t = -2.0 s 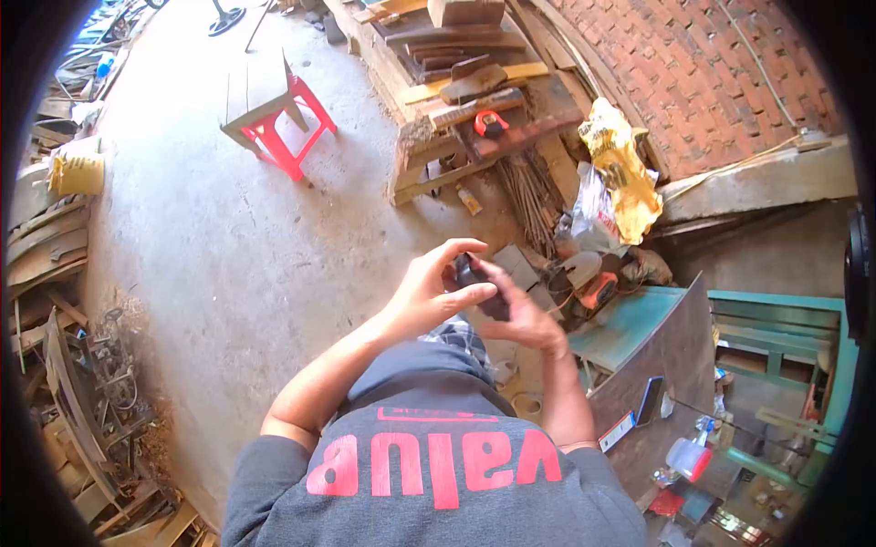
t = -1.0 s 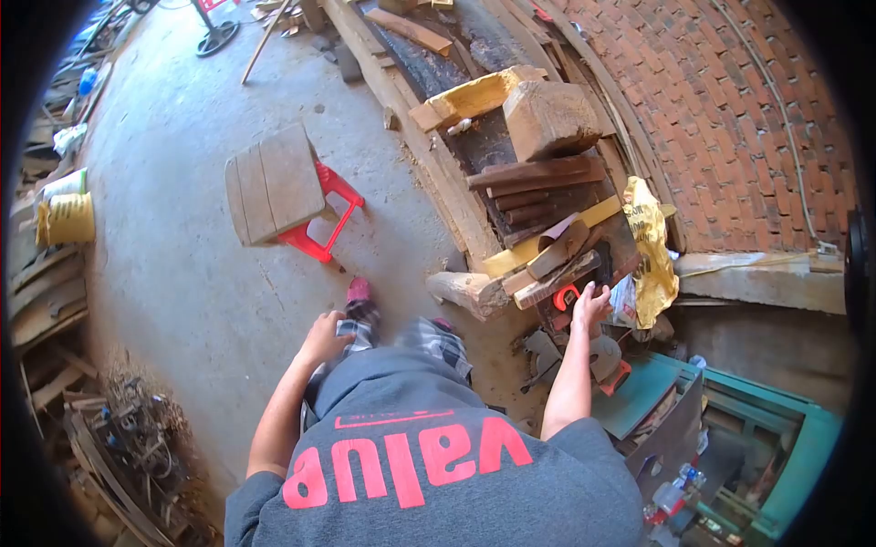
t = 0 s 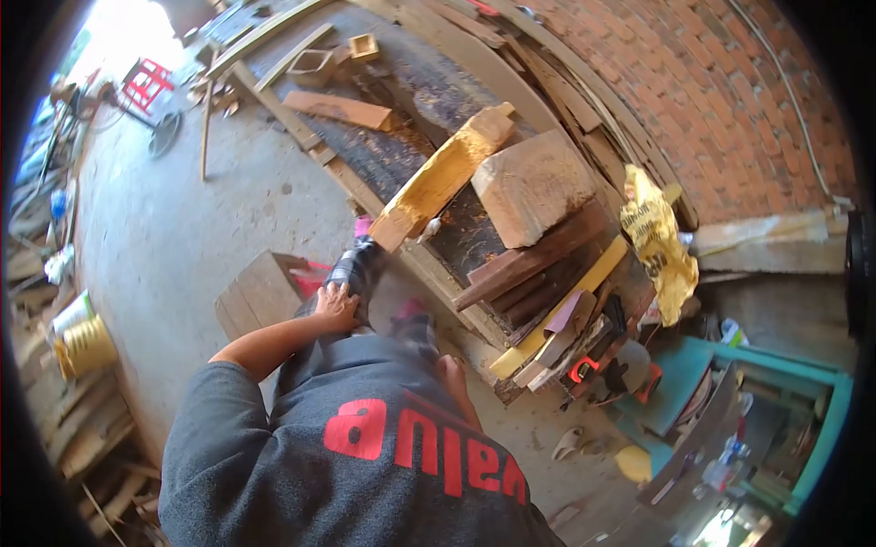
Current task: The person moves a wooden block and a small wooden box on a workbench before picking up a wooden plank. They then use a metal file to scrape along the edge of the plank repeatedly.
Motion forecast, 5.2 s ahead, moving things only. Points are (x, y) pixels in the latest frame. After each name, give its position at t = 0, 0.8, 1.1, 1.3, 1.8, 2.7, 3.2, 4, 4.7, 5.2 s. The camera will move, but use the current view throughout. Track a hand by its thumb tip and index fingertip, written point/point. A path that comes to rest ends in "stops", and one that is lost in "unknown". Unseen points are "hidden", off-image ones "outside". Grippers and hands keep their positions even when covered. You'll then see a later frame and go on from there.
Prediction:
metal file with pale handle: (433, 227) (433, 227) (433, 227) (433, 227) (433, 227) (433, 227) (433, 227) (440, 213) (437, 232) (523, 294)
left hand: (355, 324)/(353, 302) (298, 222)/(300, 222) (299, 219)/(306, 215) (293, 213)/(302, 206) (262, 195)/(256, 190) (435, 171)/(446, 146) (439, 168)/(450, 143) (422, 160)/(434, 138) (425, 162)/(438, 145) (425, 162)/(436, 147)
right hand: (431, 364)/(437, 362) (347, 306)/(343, 312) (342, 287)/(336, 293) (339, 284)/(332, 289) (360, 315)/(357, 323) (316, 322)/(320, 325) (312, 315)/(313, 324) (423, 212)/(441, 217) (388, 266)/(391, 275) (506, 295)/(516, 304)

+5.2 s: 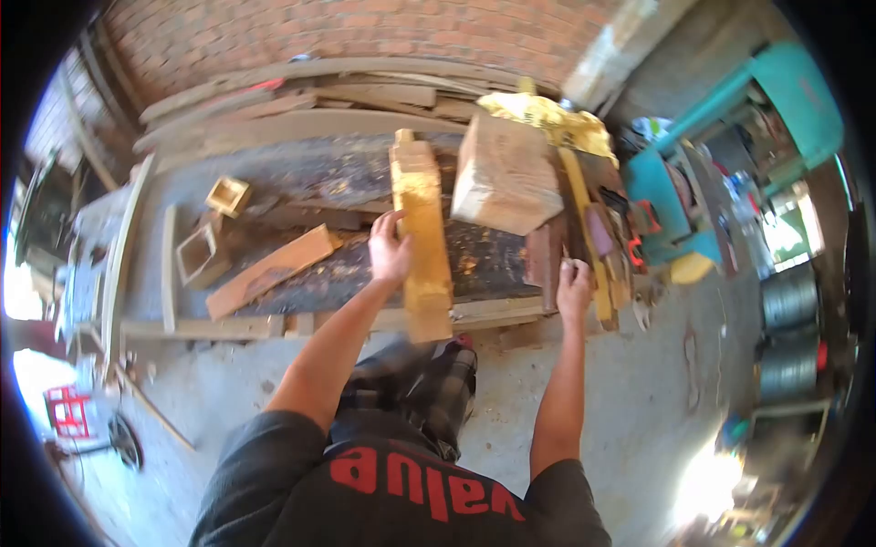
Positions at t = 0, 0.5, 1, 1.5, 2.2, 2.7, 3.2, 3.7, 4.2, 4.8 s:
metal file with pale handle: (567, 252) (562, 257) (556, 263) (556, 263) hidden hidden hidden (567, 255) (592, 254) (372, 254)
left hand: (407, 238)/(402, 216) (387, 348)/(386, 333) (414, 377)/(413, 342) (444, 368)/(446, 337) (417, 371)/(409, 362) (323, 321)/(316, 313) (306, 267)/(288, 237) (303, 272)/(284, 241) (301, 274)/(286, 244) (313, 223)/(305, 234)
right hand: (566, 263)/(575, 262) (455, 445)/(457, 443) (386, 446)/(385, 439) (398, 460)/(396, 452) (485, 419)/(473, 412) (551, 327)/(560, 318) (401, 292)/(423, 269) (565, 263)/(573, 266) (578, 285)/(586, 285) (398, 318)/(402, 318)

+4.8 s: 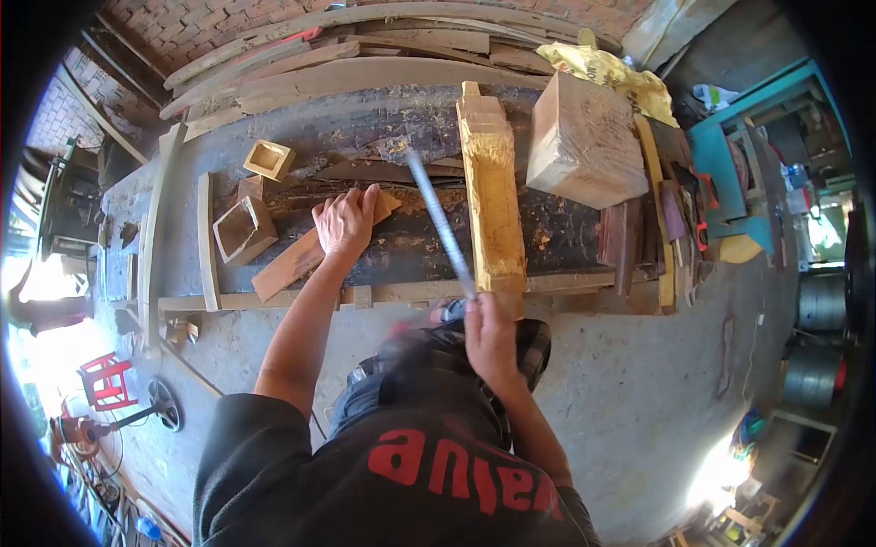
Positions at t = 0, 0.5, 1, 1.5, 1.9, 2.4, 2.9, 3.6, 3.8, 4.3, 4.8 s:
metal file with pale handle: (443, 230) (453, 219) (392, 198) (372, 184) (359, 184) (370, 196) (393, 212) (362, 192) (379, 203) (354, 191) (369, 196)
flat orange-brown wooden plank: (323, 245) (326, 265) (329, 273) (331, 275) (334, 271) stops
left hand: (372, 190)/(361, 201) (365, 201)/(356, 202) (351, 191)/(351, 205) stops
right hand: (471, 304)/(475, 303) (486, 276)/(485, 271) (439, 241)/(448, 239) (425, 218)/(434, 214) (398, 214)/(406, 213) (413, 218)/(416, 218) (436, 237)/(439, 237) (408, 224)/(417, 221) (424, 238)/(431, 235) (398, 220)/(406, 218) (424, 229)/(428, 228)

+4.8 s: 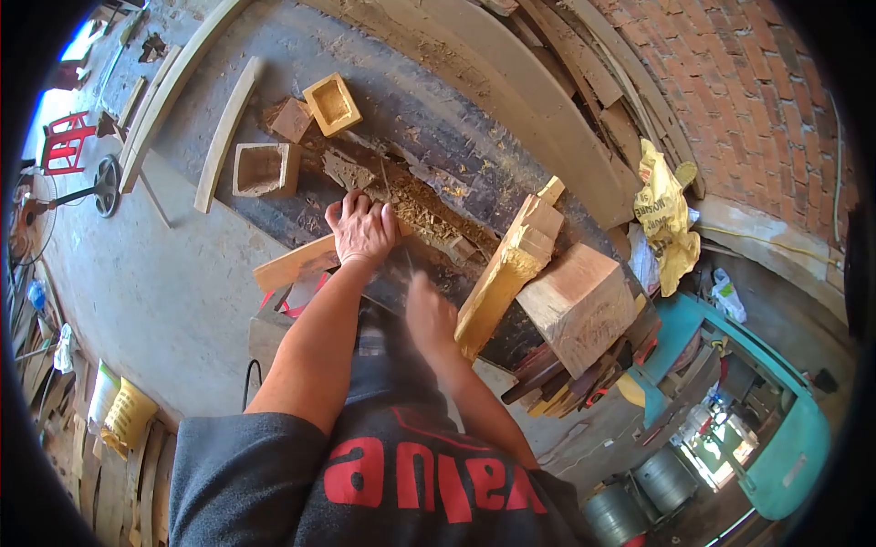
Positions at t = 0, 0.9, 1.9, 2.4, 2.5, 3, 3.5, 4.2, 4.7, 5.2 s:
metal file with pale handle: (398, 227) (407, 250) (394, 208) (400, 222) (395, 214) (392, 199) (398, 218) (395, 204) (403, 232) (396, 206)
right hand: (419, 295)/(422, 296) (425, 308)/(428, 309) (411, 262)/(414, 263) (418, 277)/(423, 276) (415, 272)/(418, 271) (405, 248)/(410, 247) (418, 280)/(420, 280) (409, 255)/(413, 255) (418, 287)/(420, 285) (407, 251)/(411, 253)

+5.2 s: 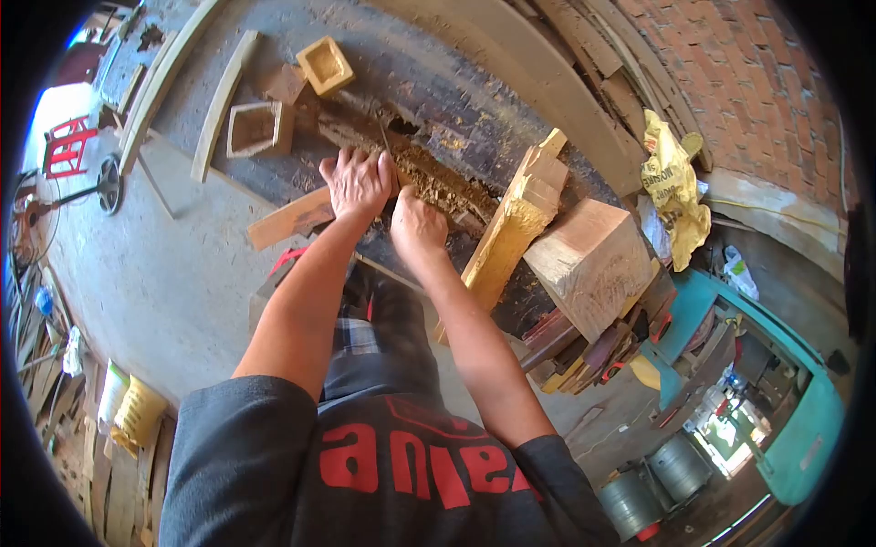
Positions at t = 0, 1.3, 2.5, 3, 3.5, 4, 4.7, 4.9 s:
metal file with pale handle: (391, 159) (397, 186) (401, 215) (401, 187) (399, 175) (401, 188) (398, 170) (403, 192)
right hand: (404, 204)/(409, 207) (408, 252)/(411, 253) (406, 268)/(414, 270) (406, 254)/(411, 258) (405, 234)/(409, 235) (414, 258)/(417, 257) (414, 233)/(416, 234) (416, 255)/(422, 258)

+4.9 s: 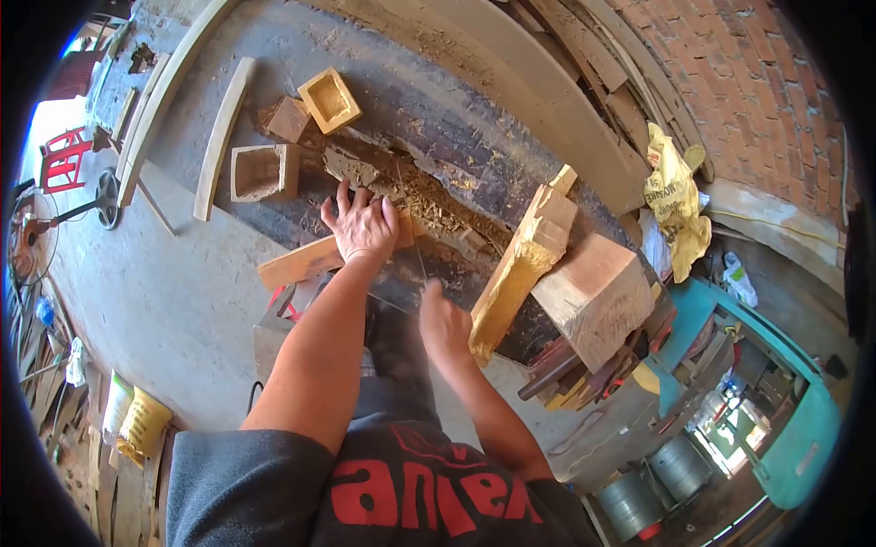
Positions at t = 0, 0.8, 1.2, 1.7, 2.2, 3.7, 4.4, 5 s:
metal file with pale handle: (415, 235) (410, 212) (412, 218) (415, 213) (413, 218) (421, 229) (417, 213) (415, 201)
right hand: (429, 299)/(434, 301) (415, 263)/(423, 267) (420, 272)/(426, 274) (425, 264)/(427, 265) (427, 275)/(431, 274) (435, 277)/(438, 277) (434, 256)/(437, 257) (427, 249)/(431, 251)

